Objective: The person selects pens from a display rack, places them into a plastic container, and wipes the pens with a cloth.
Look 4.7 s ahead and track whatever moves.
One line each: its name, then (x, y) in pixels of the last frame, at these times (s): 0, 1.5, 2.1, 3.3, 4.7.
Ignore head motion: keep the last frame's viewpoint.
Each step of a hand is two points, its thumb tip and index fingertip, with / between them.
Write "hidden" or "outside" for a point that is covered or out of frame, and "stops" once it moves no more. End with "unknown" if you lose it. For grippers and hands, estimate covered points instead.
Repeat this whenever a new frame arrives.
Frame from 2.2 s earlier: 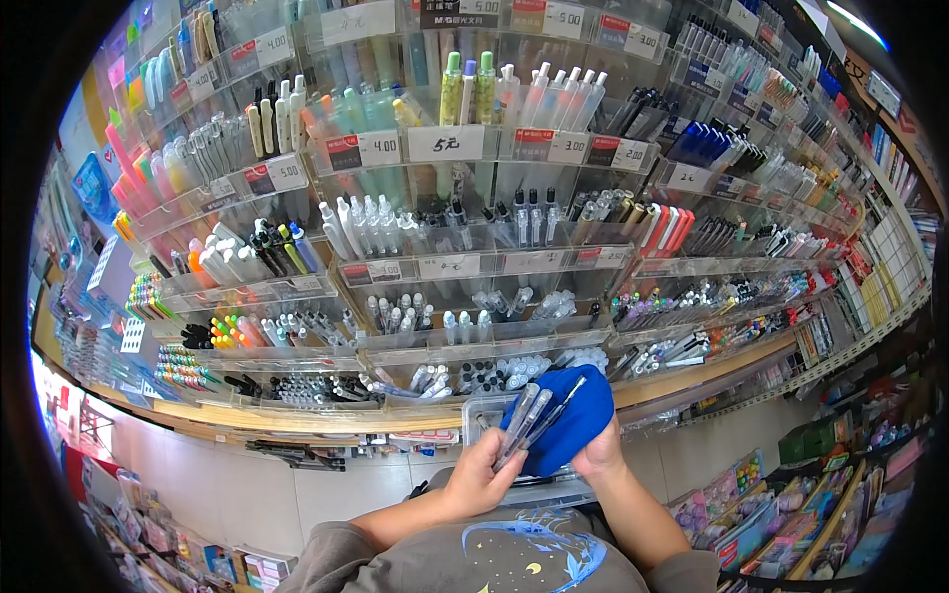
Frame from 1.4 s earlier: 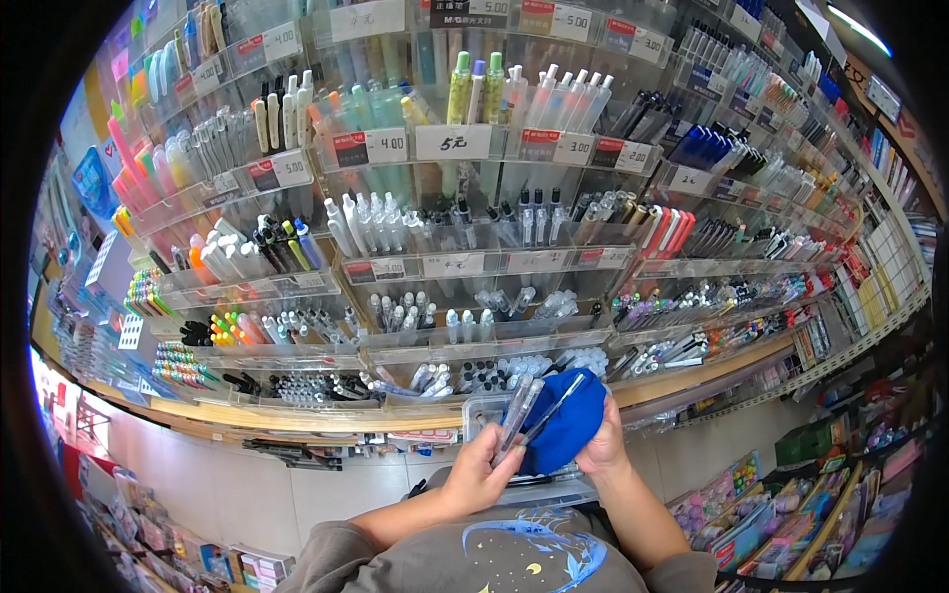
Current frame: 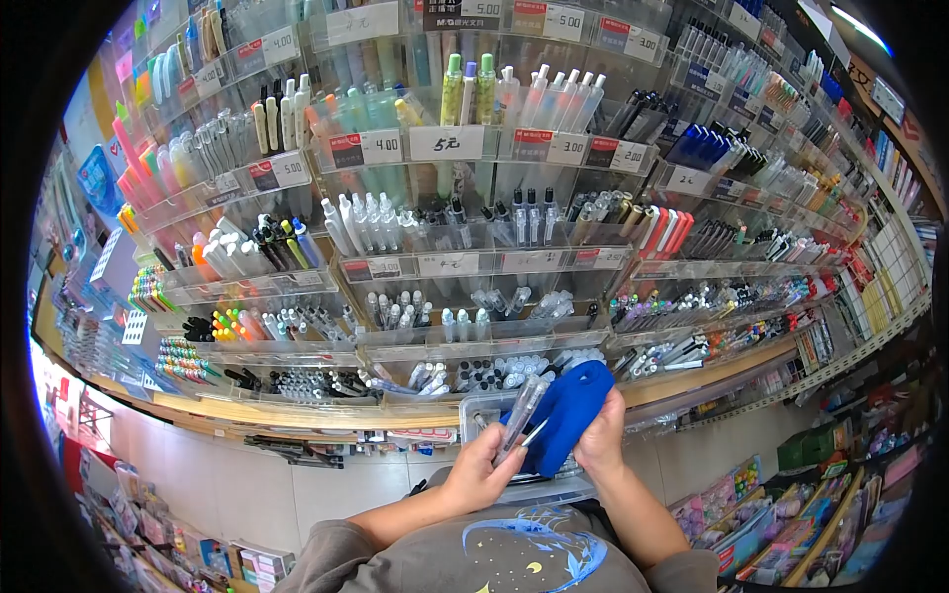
clear pen with black tip: (537, 430) (534, 415) (542, 408) hidden (553, 405)
right hand: (573, 392)/(575, 381) (557, 408)/(561, 400) (544, 414)/(548, 392) (589, 389)/(597, 376) (603, 380)/(593, 365)

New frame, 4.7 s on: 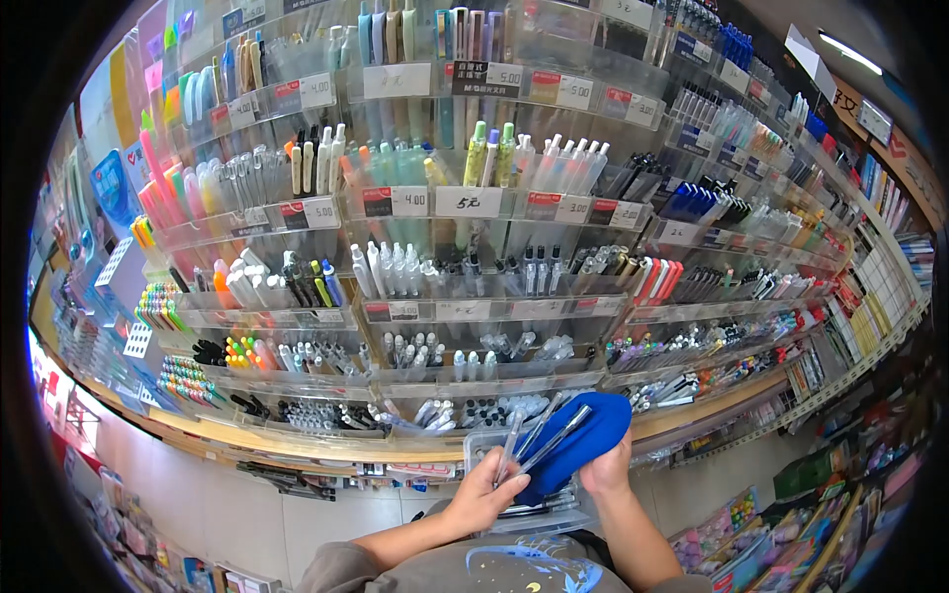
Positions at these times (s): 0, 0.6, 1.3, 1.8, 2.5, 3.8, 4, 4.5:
clear pen with black tip: (555, 439) (551, 446) (541, 443) (535, 451) (555, 442) hidden hidden (576, 438)
right hand: (600, 414)/(591, 401) (579, 419)/(583, 412) (565, 424)/(565, 416) (566, 420)/(567, 414) (621, 395)/(614, 387) (547, 444)/(551, 429) (550, 439)/(552, 433) (616, 403)/(621, 387)

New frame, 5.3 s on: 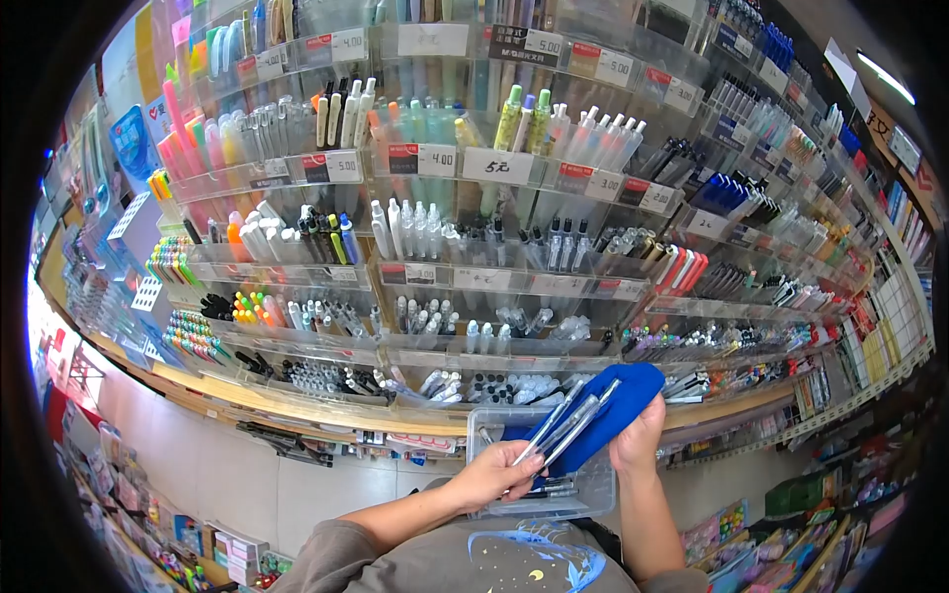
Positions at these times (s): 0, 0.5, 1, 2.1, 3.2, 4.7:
blue cloth: (607, 414) (605, 417) (612, 413) (563, 450) stops
bunch of clear pens: (555, 425) (541, 413) (538, 416) (532, 412) (526, 406) (530, 402)
clear pen with black tip: (583, 421) (581, 419) (586, 416) (570, 409) (557, 429) (574, 431)
left hand: (541, 460)/(542, 473) (528, 447)/(541, 459) (534, 453)/(541, 462) (527, 449)/(536, 463) (515, 443)/(539, 451) (526, 443)/(539, 444)
right hand: (616, 390)/(623, 375) (622, 388)/(629, 375) (628, 390)/(638, 373) (578, 450)/(585, 450) (609, 396)/(605, 398) (626, 407)/(624, 403)

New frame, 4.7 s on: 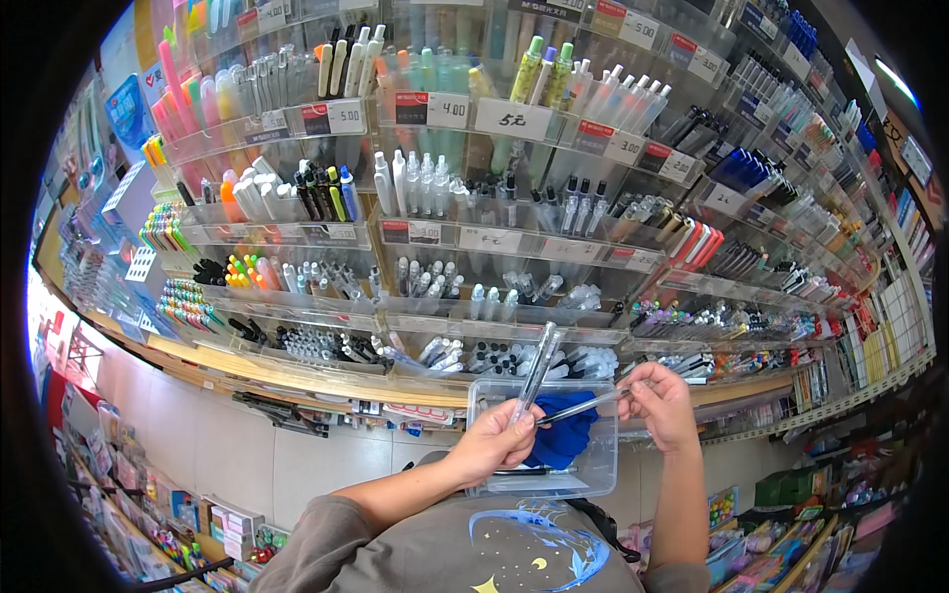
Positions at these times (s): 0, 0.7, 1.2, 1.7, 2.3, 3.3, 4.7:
bunch of clear pens: (535, 374) (538, 374) (536, 374) (537, 373) (546, 382) (588, 389) (579, 386)
clear pen with black tip: (583, 406) (672, 408) (664, 399) (656, 402) (656, 402) hidden hidden
left hand: (530, 417)/(544, 418) (540, 421)/(550, 419) (538, 420)/(548, 419) (539, 419)/(549, 419) (542, 427)/(553, 427) (544, 433)/(557, 436) (533, 419)/(559, 431)
right hand: (635, 383)/(633, 380) (703, 407)/(704, 407) (681, 396)/(688, 393) (686, 399)/(690, 398) (721, 363)/(719, 365) (623, 350)/(625, 344) (615, 350)/(613, 340)

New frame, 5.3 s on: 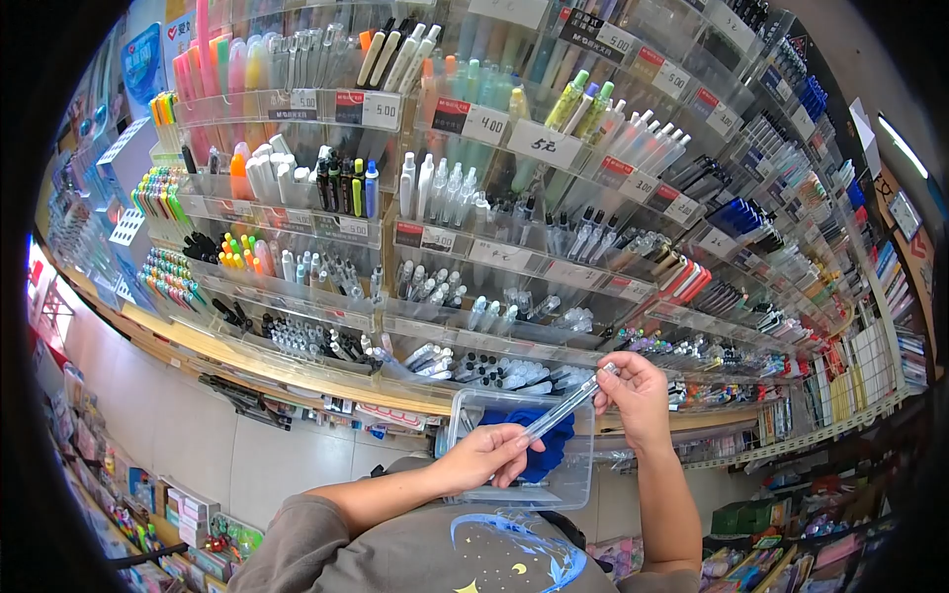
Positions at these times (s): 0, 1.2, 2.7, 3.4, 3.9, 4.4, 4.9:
bunch of clear pens: (565, 405) (569, 404) (729, 66) (724, 69) (718, 80) (718, 81) hidden
left hand: (528, 441)/(540, 452) (526, 441)/(535, 442) (530, 449)/(540, 450) (530, 451)/(538, 452) (529, 450)/(538, 452) (530, 448)/(537, 451) (485, 408)/(496, 407)
right hand: (600, 373)/(601, 364) (610, 376)/(605, 364) (745, 51)/(735, 46) (734, 53)/(726, 51) (728, 68)/(717, 64) (727, 64)/(716, 63) (653, 283)/(655, 282)

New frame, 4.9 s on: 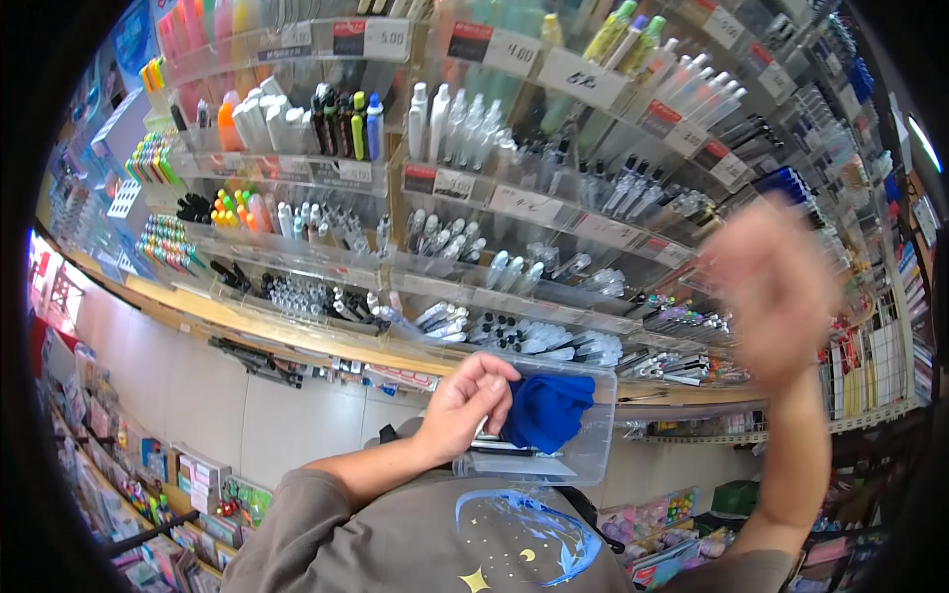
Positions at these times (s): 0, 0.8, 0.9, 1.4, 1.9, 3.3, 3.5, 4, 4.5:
blue cloth: (547, 409) (668, 405) (698, 409) (633, 396) (535, 423) (562, 384) (550, 382) (543, 388) (540, 390)
few black and silver pens: (501, 446) (501, 446) (501, 446) (517, 432) (503, 390) (538, 424) (532, 423) hidden hidden
left hand: (503, 380)/(514, 378) (509, 414)/(526, 398) (493, 410)/(507, 403) (490, 415)/(493, 407) (523, 398)/(512, 388) (552, 426)/(547, 440) (549, 416)/(542, 434) (540, 417)/(540, 426) (542, 423)/(533, 425)
right hand: (717, 251)/(718, 251) (763, 371)/(735, 347) (807, 393)/(781, 350) (673, 378)/(655, 340) (525, 417)/(508, 406) (562, 379)/(561, 353) (554, 380)/(558, 352) (552, 382)/(549, 363) (548, 391)/(550, 362)

